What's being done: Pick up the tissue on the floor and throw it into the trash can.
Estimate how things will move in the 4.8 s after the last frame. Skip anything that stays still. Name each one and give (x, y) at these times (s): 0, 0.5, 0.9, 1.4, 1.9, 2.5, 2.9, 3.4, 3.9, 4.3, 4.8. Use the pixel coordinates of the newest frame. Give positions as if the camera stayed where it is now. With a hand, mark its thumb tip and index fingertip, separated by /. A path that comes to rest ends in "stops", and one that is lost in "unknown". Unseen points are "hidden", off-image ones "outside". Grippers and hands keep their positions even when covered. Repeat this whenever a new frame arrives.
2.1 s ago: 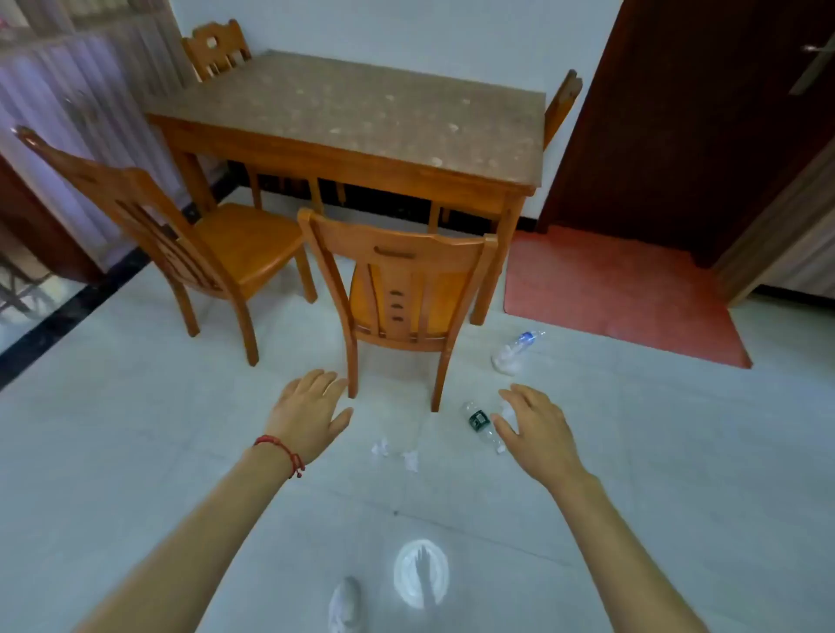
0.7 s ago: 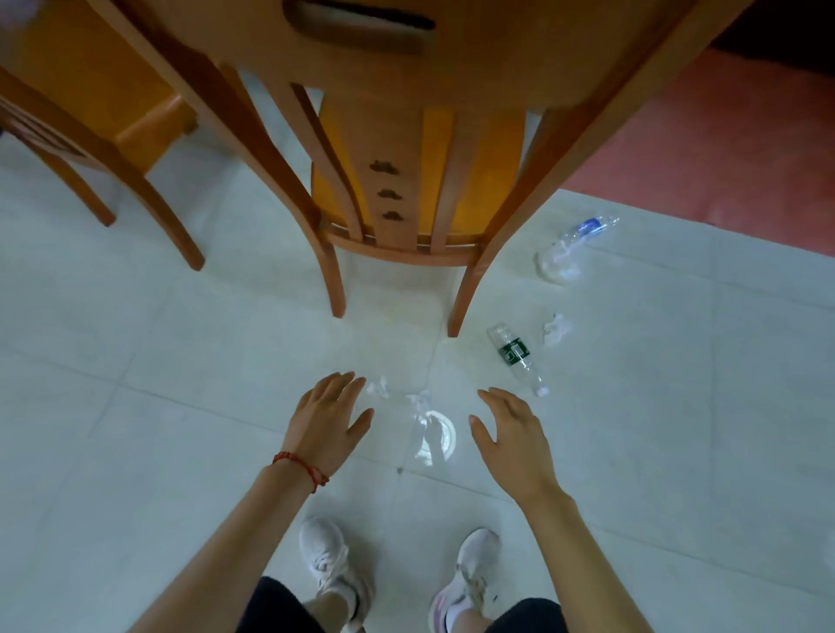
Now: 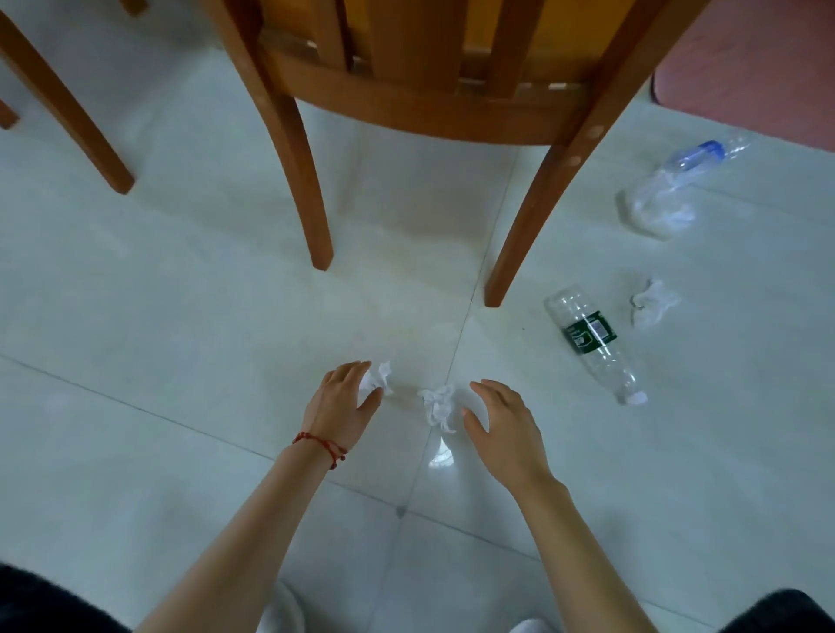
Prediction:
small crumpled white tissue: (377, 378) (377, 378) (377, 369) (375, 379) (374, 393) (336, 405) (271, 418) hidden hidden hidden hidden
left hand: (377, 385)/(366, 358) (385, 374)/(356, 364) (383, 372)/(371, 362) (382, 383)/(378, 377) (381, 392)/(377, 386) (347, 404)/(342, 398) (292, 419)/(278, 400) unknown
right hand: (466, 405)/(471, 378) (448, 394)/(451, 377) (445, 398)/(449, 379) (440, 397)/(440, 378) (431, 406)/(425, 394) (422, 403)/(422, 395) (424, 409)/(423, 409) unknown

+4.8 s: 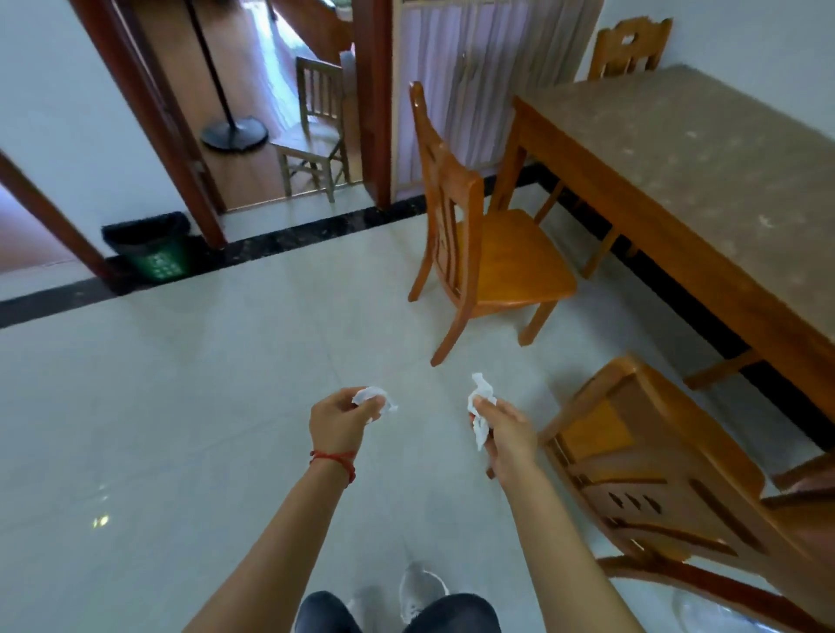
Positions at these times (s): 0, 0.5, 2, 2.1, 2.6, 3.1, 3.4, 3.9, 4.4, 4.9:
small crumpled white tissue: (374, 398) (249, 429) (120, 276) (112, 261) (87, 215) (91, 198) (105, 214) (123, 237) (142, 240) (152, 240)
crumpled white tissue: (480, 407) (338, 387) (169, 213) (162, 205) (126, 162) (130, 147) (138, 166) (158, 197) (170, 210) (165, 217)
left hand: (382, 401)/(382, 396) (231, 422)/(221, 420) (70, 206)/(65, 205) (61, 191)/(54, 190) (26, 137)/(21, 135) (42, 118)/(40, 121) (62, 140)/(58, 140) (89, 178)/(84, 174) (103, 195)/(103, 197) (107, 193)/(105, 196)
right hand: (471, 402)/(472, 402) (317, 386)/(321, 384) (136, 192)/(136, 191) (127, 182)/(130, 183) (91, 136)/(88, 135) (99, 123)/(93, 116) (110, 141)/(103, 136) (131, 175)/(127, 171) (142, 188)/(138, 185) (136, 193)/(136, 196)

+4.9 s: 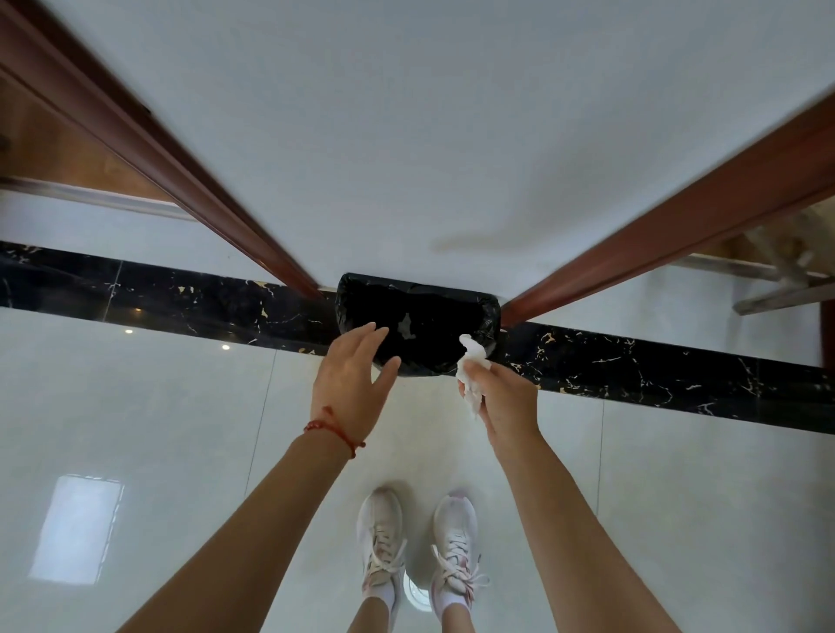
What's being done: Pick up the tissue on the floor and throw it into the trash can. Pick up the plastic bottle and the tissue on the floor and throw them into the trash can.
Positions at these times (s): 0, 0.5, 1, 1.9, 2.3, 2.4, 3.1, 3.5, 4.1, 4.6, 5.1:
crumpled white tissue: (471, 368) (426, 324) (442, 341) (442, 341) hidden hidden hidden hidden hidden hidden hidden
left hand: (396, 356)/(383, 333) (376, 367)/(364, 345) (374, 390)/(357, 355) unknown
right hand: (462, 366)/(458, 378) (442, 327)/(454, 328) (459, 376)/(475, 350) unknown

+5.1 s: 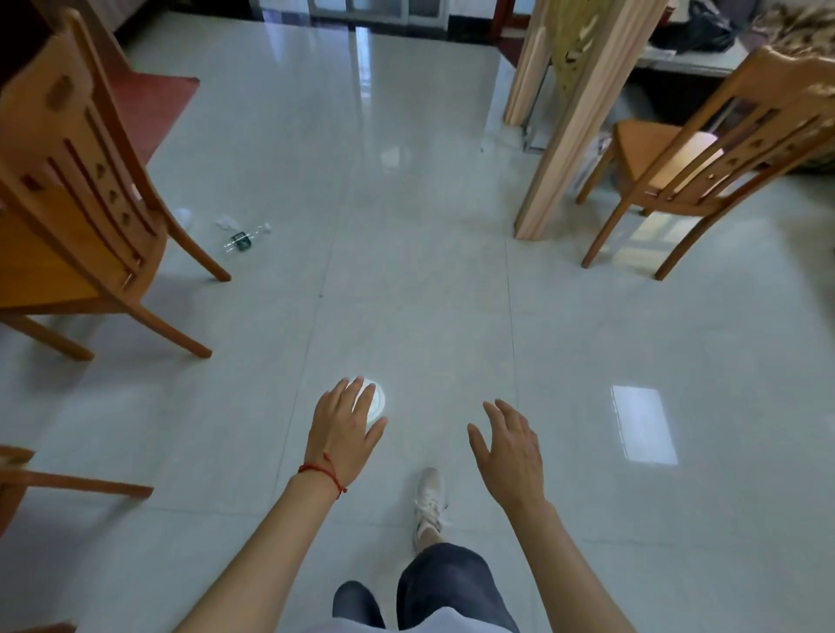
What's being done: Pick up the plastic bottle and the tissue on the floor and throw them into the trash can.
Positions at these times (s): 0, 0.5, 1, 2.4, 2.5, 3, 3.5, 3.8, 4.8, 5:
left hand: (380, 419)/(365, 404) (397, 250)/(380, 254) (383, 120)/(370, 146) outside/(368, 16) outside/(363, 10) outside outside/(294, 14) outside/(256, 23) (149, 14)/(153, 42) (144, 25)/(158, 60)
right hand: (471, 426)/(486, 405) (473, 254)/(483, 255) (442, 148)/(452, 156) outside outside outside outside outside outside/(123, 6) (142, 21)/(130, 32)

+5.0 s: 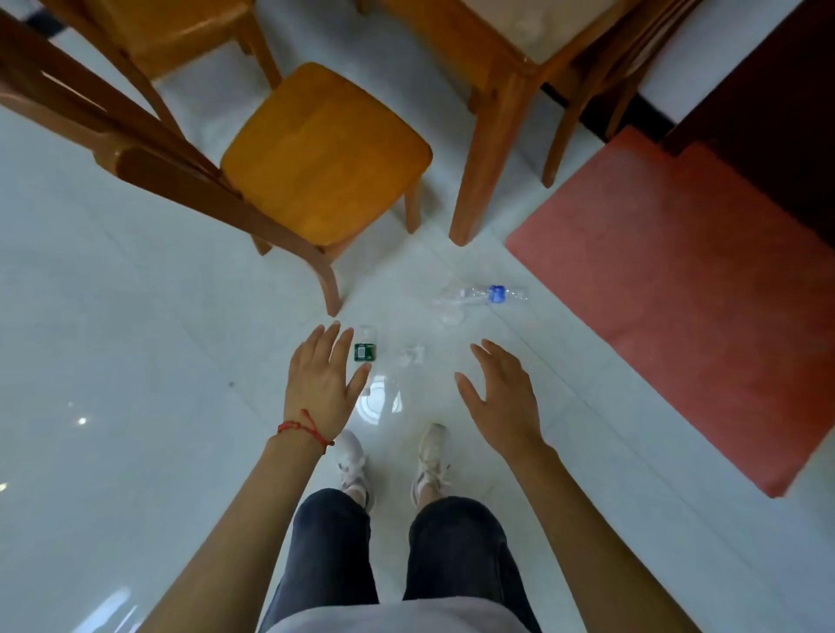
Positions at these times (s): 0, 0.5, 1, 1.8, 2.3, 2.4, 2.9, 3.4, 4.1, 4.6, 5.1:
clear plastic bottle with green label: (364, 355) (364, 355) (364, 355) (368, 357) (360, 361) (359, 360) (362, 357) (368, 349) (357, 339) (302, 353) (192, 428)
crumpled white tissue: (412, 354) (412, 354) (412, 354) (412, 354) (412, 354) (412, 354) (403, 354) (416, 343) (433, 338) (403, 329) (301, 352)
left hand: (372, 353)/(345, 344) (364, 334)/(346, 334) (367, 347)/(354, 340) (376, 357)/(365, 355) (367, 361)/(362, 362) (365, 361)/(361, 361) (368, 358)/(363, 357) (375, 349)/(367, 349) (361, 339)/(352, 337) (304, 354)/(294, 347) (188, 430)/(182, 428)
right hand: (458, 372)/(471, 343) (432, 349)/(444, 330) (415, 352)/(421, 336) (411, 349)/(416, 337) (394, 360)/(410, 343) (393, 364)/(407, 346) (400, 353)/(402, 346) (412, 341)/(412, 338) (422, 332)/(426, 324) (386, 323)/(391, 320) (289, 353)/(290, 350)

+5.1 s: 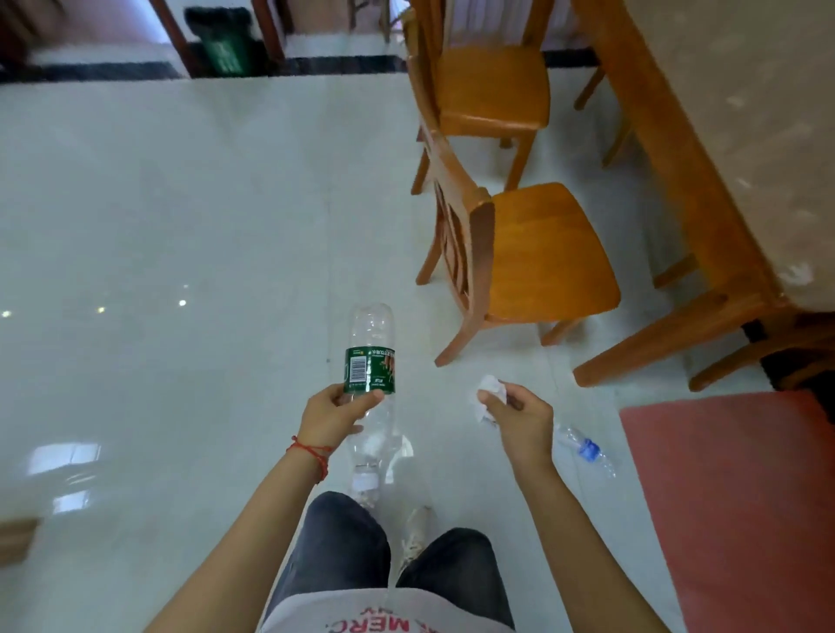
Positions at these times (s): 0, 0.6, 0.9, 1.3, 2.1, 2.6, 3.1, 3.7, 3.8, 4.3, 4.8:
clear plastic bottle with green label: (369, 390) (90, 540) outside outside outside outside outside (25, 6) outside outside outside
crumpled white tissue: (491, 397) (50, 523) outside outside outside outside outside outside outside outside outside
left hand: (377, 392)/(365, 385) (96, 532)/(90, 535) outside outside outside outside outside outside/(30, 15) outside outside outside
right hand: (480, 391)/(484, 390) (208, 453)/(214, 454) (31, 529)/(54, 526) outside outside outside (41, 98)/(39, 97) outside outside outside outside

